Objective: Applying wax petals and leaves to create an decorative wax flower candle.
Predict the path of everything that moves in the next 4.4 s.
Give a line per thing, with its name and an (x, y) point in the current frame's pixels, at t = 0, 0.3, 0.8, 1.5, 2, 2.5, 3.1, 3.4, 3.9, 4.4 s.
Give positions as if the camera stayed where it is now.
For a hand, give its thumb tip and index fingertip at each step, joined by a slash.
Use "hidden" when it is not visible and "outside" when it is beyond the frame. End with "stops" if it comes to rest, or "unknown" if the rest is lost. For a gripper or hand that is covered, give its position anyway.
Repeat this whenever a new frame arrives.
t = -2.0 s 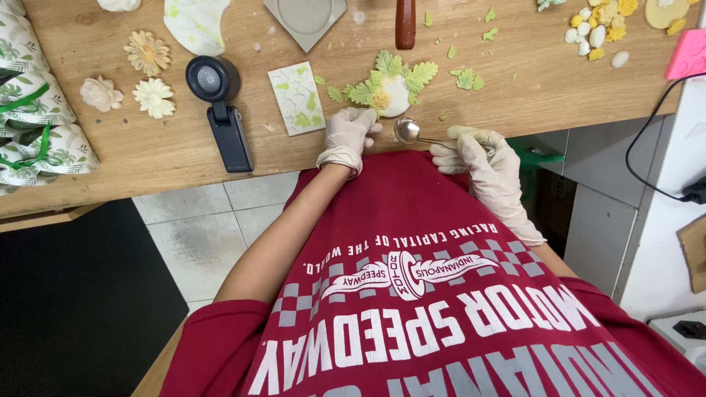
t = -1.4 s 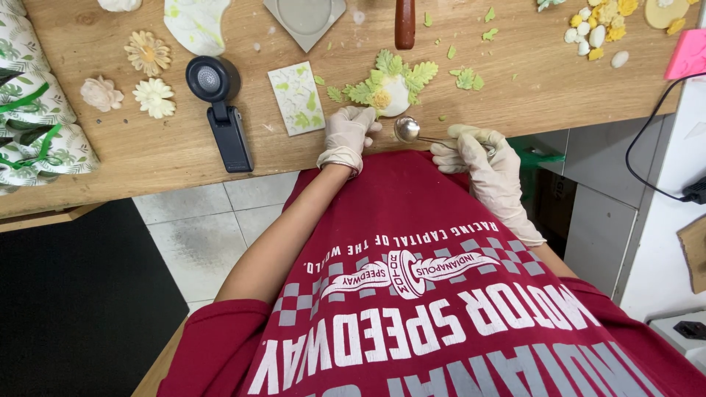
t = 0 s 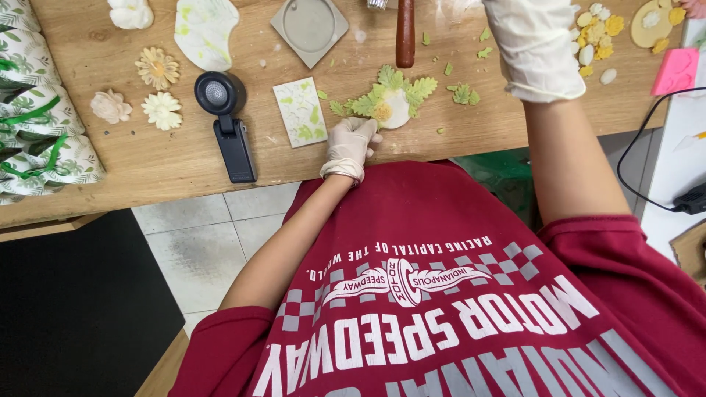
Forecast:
small green wax leaf: hidden hidden hidden (368, 134) (355, 147) (380, 136) (389, 153) (390, 153) (381, 140) (375, 131)
left hand: (374, 121)/(374, 127) (375, 121)/(375, 125) (376, 123)/(375, 128) (369, 135)/(369, 137) (353, 148)/(353, 155) (375, 144)/(380, 148) (383, 152)/(381, 166) (354, 138)/(349, 126) (386, 148)/(387, 150) (370, 130)/(368, 128)
right hand: outside (476, 50)/(484, 44) (436, 93)/(446, 75) (401, 115)/(395, 93) (381, 146)/(379, 123) (390, 144)/(386, 139) (395, 160)/(391, 161) (400, 152)/(389, 150) (400, 146)/(394, 148) outside

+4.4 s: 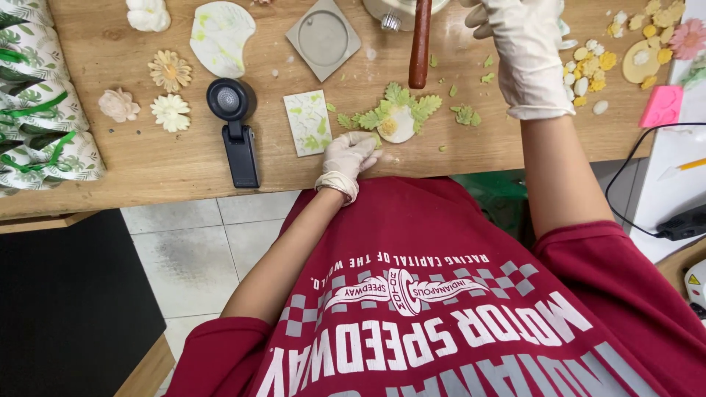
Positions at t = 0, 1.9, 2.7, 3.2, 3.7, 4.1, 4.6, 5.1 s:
small metal ladle spoon: hidden hidden (434, 8) (378, 151) (379, 146) (377, 144) (377, 144) (402, 49)
small green wax leaf: (377, 140) hidden (338, 156) (335, 160) stops
left hand: (372, 139)/(370, 137) (377, 138)/(363, 137) (335, 158)/(321, 162) (331, 163)/(316, 168) stops

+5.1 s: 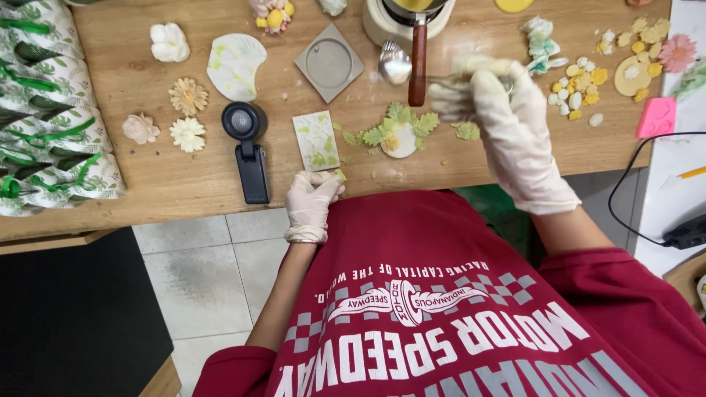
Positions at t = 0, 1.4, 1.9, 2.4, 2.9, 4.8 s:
small metal ladle spoon: (396, 67) (380, 148) (376, 161) (378, 157) (377, 155) hidden
left hand: (338, 177)/(324, 182) (335, 178)/(321, 183) (334, 179)/(321, 184) (335, 179)/(320, 185) (336, 179)/(321, 184) (375, 153)/(359, 156)
right hand: (479, 79)/(459, 74) (454, 153)/(437, 146) (430, 165)/(416, 163) (433, 164)/(416, 161) (431, 162)/(412, 158) unknown

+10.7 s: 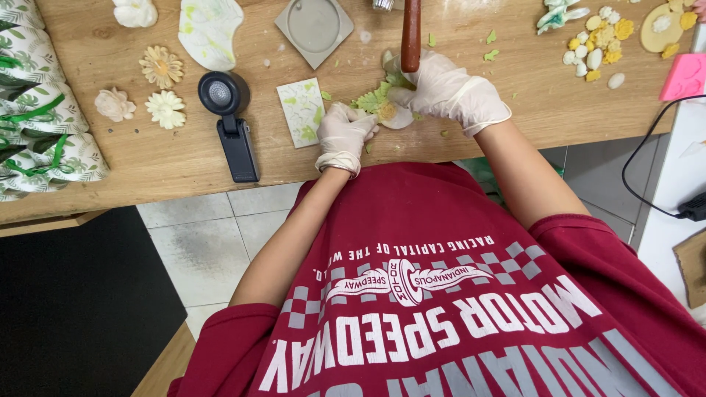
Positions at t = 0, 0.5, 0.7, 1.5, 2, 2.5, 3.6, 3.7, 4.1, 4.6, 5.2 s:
left hand: (375, 114)/(359, 119) (375, 114)/(358, 119) (375, 114)/(358, 119) (375, 115)/(357, 119) (379, 118)/(360, 121) (374, 122)/(358, 126) (353, 142)/(349, 144) (351, 141)/(347, 144) (346, 136)/(342, 140) (354, 138)/(348, 146) (352, 135)/(347, 142)
right hand: (393, 95)/(390, 67) (393, 96)/(390, 69) (393, 95)/(390, 69) (393, 95)/(387, 67) (403, 78)/(402, 58) (434, 61)/(434, 44) (475, 128)/(492, 129) (471, 130)/(492, 131) (493, 125)/(497, 127) (503, 107)/(508, 103) (493, 97)/(513, 65)

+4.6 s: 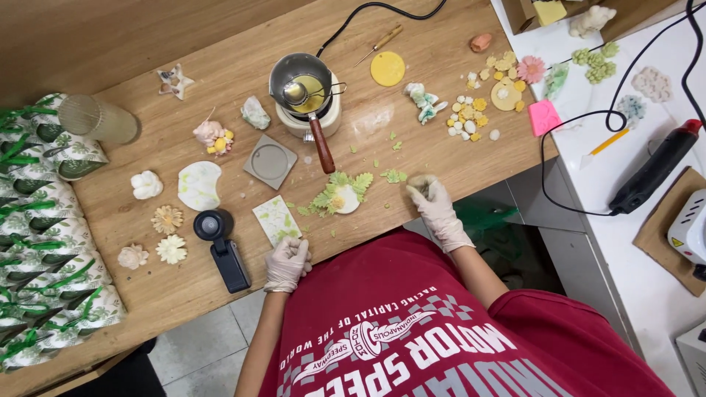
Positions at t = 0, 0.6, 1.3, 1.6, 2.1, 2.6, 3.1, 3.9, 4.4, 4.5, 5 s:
green wax leaf fragment: (397, 146) (397, 146) (397, 146) (397, 146) (397, 146) (392, 157) (385, 172) (350, 212) (347, 213) (349, 214) (352, 217)
left hand: (307, 242)/(304, 249) (304, 240)/(301, 246) (304, 239)/(300, 245) (305, 238)/(301, 244) (303, 237)/(300, 244) (301, 238)/(299, 245) (332, 228)/(336, 226) (345, 220)/(345, 214) (345, 220)/(344, 217) stops
right hand: (409, 191)/(413, 187) (397, 186)/(402, 162) (399, 176)/(408, 157) (394, 147)/(396, 133) (404, 143)/(400, 133) (393, 149)/(404, 147) (394, 164)/(380, 166) (366, 206)/(356, 207) (354, 216)/(348, 212) (355, 218)/(351, 214) (360, 211)/(352, 211)

